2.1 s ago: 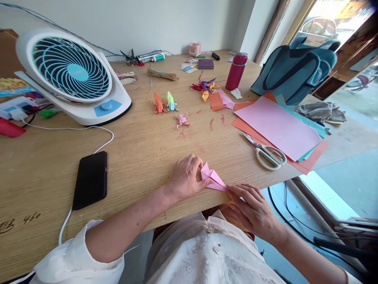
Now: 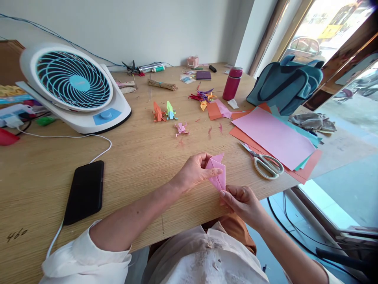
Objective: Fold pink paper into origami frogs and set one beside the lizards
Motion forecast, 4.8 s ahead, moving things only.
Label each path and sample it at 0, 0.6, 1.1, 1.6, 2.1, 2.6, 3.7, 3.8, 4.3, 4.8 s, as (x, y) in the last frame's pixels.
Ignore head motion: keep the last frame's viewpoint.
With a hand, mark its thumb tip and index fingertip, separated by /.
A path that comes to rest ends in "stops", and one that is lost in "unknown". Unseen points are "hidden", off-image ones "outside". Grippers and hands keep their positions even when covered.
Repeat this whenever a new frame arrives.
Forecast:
partly folded pink origami paper: (217, 172) (212, 171) (207, 158) (203, 156) (198, 150) (192, 144) (193, 142) (193, 141) (198, 147) (200, 143)
left hand: (225, 171)/(218, 163) (219, 168)/(211, 165) (210, 153)/(208, 160) (205, 150)/(207, 156) (198, 143)/(195, 152) (195, 137)/(188, 147) (194, 135)/(194, 140) (193, 135)/(194, 139) (199, 139)/(204, 144) (199, 139)/(197, 143)
right hand: (218, 194)/(224, 208) (226, 174)/(229, 193) (204, 137)/(207, 150) (204, 140)/(207, 153) (203, 140)/(206, 156) (188, 155)/(194, 168) (190, 155)/(200, 165) (193, 152)/(200, 163) (200, 140)/(200, 140) (205, 137)/(206, 141)

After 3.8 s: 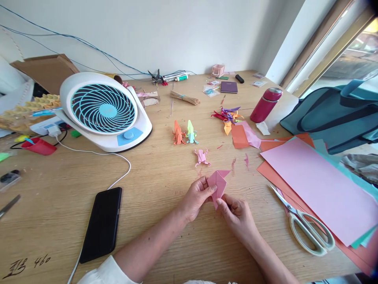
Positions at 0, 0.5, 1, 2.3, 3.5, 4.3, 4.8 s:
partly folded pink origami paper: (217, 185) (224, 200) (226, 193) (225, 188) (221, 184) (220, 185) (220, 189)
left hand: (220, 185)/(218, 182) (228, 197)/(231, 194) (227, 193)/(222, 190) (223, 188)/(221, 193) (216, 185)/(213, 189) (216, 192)/(216, 169) (209, 196)/(221, 173)
right hand: (217, 200)/(223, 214) (228, 192)/(226, 185) (234, 186)/(232, 186) (231, 187)/(234, 181) (230, 188)/(229, 182) (227, 190)/(226, 183) (228, 189)/(225, 185)

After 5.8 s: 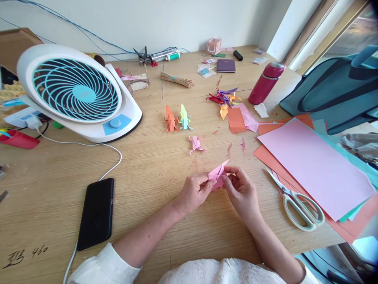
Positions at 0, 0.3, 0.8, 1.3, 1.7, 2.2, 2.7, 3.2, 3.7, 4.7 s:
partly folded pink origami paper: (218, 174) (215, 172) (218, 175) (222, 175) (222, 176) (224, 174) (222, 171) (217, 174) (217, 174) (215, 181)
left hand: (218, 181)/(220, 184) (215, 175)/(219, 183) (213, 181)/(222, 176) (217, 183)/(225, 182) (209, 181)/(218, 171) (212, 181)/(220, 175) (222, 183)/(219, 181) (207, 178)/(211, 162) (207, 180)/(215, 163) (209, 180)/(219, 173)
right hand: (223, 175)/(222, 171) (221, 177)/(222, 168) (223, 176)/(225, 174) (224, 176)/(224, 179) (230, 177)/(221, 171) (233, 173)/(221, 172) (228, 173)/(225, 182) (221, 175)/(218, 182) (221, 175)/(220, 170) (223, 175)/(220, 170)

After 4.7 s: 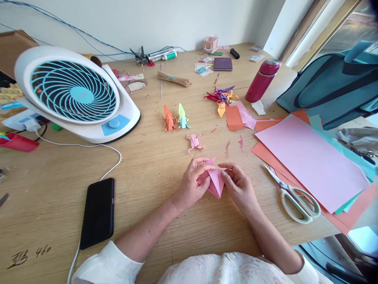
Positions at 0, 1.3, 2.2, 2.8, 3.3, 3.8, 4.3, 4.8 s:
partly folded pink origami paper: (213, 178) (213, 192) (205, 203) (207, 196) (207, 190) (214, 193) (214, 199) (213, 200)
left hand: (207, 177)/(217, 169) (215, 184)/(209, 183) (203, 197)/(216, 195) (215, 213)/(221, 188) (212, 181)/(213, 184) (211, 177)/(212, 177) (208, 172)/(209, 176) (206, 172)/(207, 177)
right hand: (221, 172)/(219, 167) (224, 177)/(221, 161) (218, 198)/(211, 202) (219, 194)/(216, 197) (228, 173)/(223, 171) (211, 185)/(217, 190) stops

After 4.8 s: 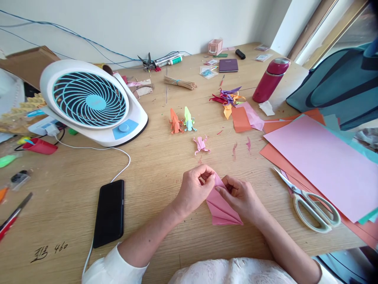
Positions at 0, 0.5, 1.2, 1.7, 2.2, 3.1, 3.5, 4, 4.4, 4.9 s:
partly folded pink origami paper: (221, 204) (221, 205) (222, 205) (225, 209) (217, 211) (207, 202) (216, 193) (217, 192) stops
left hand: (213, 175)/(215, 181) (210, 176)/(213, 182) (214, 178)/(216, 181) (219, 180)/(222, 183) (222, 182)/(225, 185) (230, 197)/(225, 192) (224, 194)/(224, 191) (224, 195)/(222, 192) (224, 188)/(224, 188) (223, 188)/(223, 189)
right hand: (217, 188)/(227, 195) (218, 185)/(226, 194) (220, 183)/(226, 190) (227, 179)/(225, 182) (226, 182)/(224, 180) (231, 187)/(230, 189) (231, 186)/(228, 189) (233, 184)/(227, 187) (231, 186)/(227, 188) (231, 183)/(227, 185)

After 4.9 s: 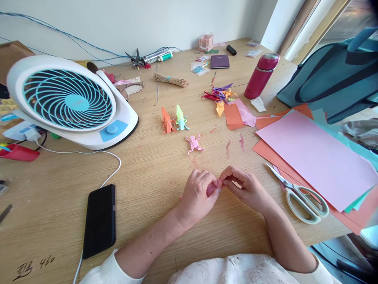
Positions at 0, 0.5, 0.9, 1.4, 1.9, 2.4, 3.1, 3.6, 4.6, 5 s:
partly folded pink origami paper: (210, 189) (213, 188) (212, 188) (195, 187) (204, 188) (204, 189) (204, 189) (206, 188) (206, 205) (208, 209)
left hand: (217, 187)/(217, 188) (215, 188)/(217, 188) (213, 187)/(217, 188) (212, 186)/(215, 187) (213, 182)/(218, 181) (217, 183)/(223, 180) (216, 182)/(223, 181) (214, 182)/(219, 181) (217, 180)/(218, 181) (220, 183)/(218, 184)

